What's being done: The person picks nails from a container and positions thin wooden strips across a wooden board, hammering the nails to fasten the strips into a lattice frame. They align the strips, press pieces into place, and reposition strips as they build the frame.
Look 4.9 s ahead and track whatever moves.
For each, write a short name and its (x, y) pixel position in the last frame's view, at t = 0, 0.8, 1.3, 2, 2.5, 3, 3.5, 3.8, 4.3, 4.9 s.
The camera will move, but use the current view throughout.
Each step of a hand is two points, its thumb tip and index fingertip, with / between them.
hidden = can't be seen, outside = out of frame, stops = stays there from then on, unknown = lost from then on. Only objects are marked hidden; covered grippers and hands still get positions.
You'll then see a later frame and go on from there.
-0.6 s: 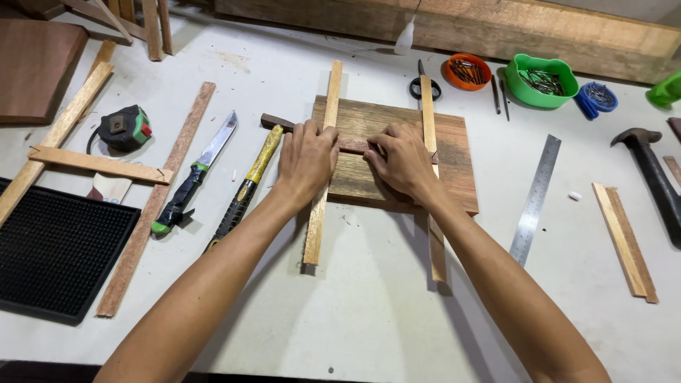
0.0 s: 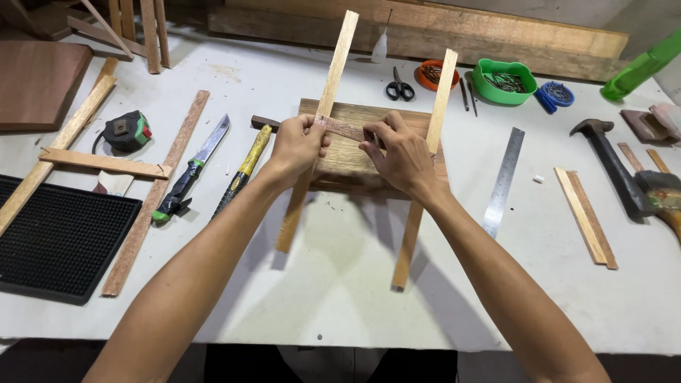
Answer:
H-shaped wooden strip frame with dark crossbar: (375, 137) (378, 158) (376, 141) (370, 140) (369, 141) (373, 143) (351, 125) (248, 137) (91, 179) (79, 180)
left hand: (324, 121)/(330, 130) (343, 132)/(335, 112) (352, 192)/(354, 178) (344, 186)/(347, 174) (347, 185)/(346, 178) (360, 177)/(362, 168) (336, 148)/(332, 140) (246, 150)/(240, 125) (103, 188)/(87, 158) (85, 188)/(69, 169)
right hand: (360, 149)/(368, 133) (368, 155)/(375, 142) (368, 132)/(378, 130) (383, 176)/(374, 146) (378, 187)/(374, 153) (367, 154)/(382, 138) (347, 139)/(356, 118) (257, 152)/(257, 132) (104, 195)/(97, 175) (91, 174)/(93, 168)

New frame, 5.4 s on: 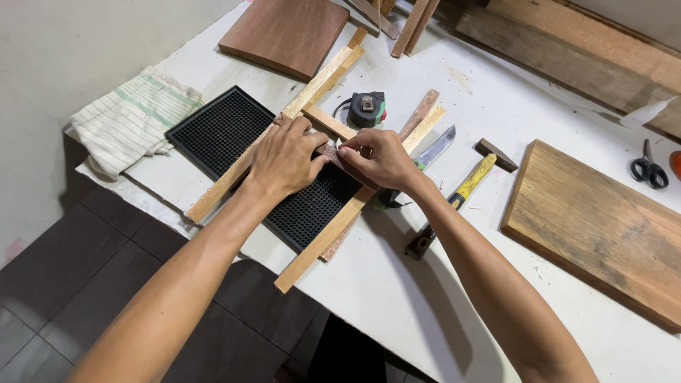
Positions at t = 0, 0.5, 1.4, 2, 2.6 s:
H-shaped wooden strip frame with dark crossbar: (329, 152) (340, 144) (353, 121) stops
left hand: (327, 160)/(324, 138) (334, 149)/(330, 130) (353, 131)/(348, 115) (351, 134)/(340, 122) (343, 156)/(338, 146)
right hand: (343, 152)/(343, 147) (376, 130)/(380, 135) (397, 146)/(397, 140) (388, 149)/(390, 146) (412, 158)/(409, 154)

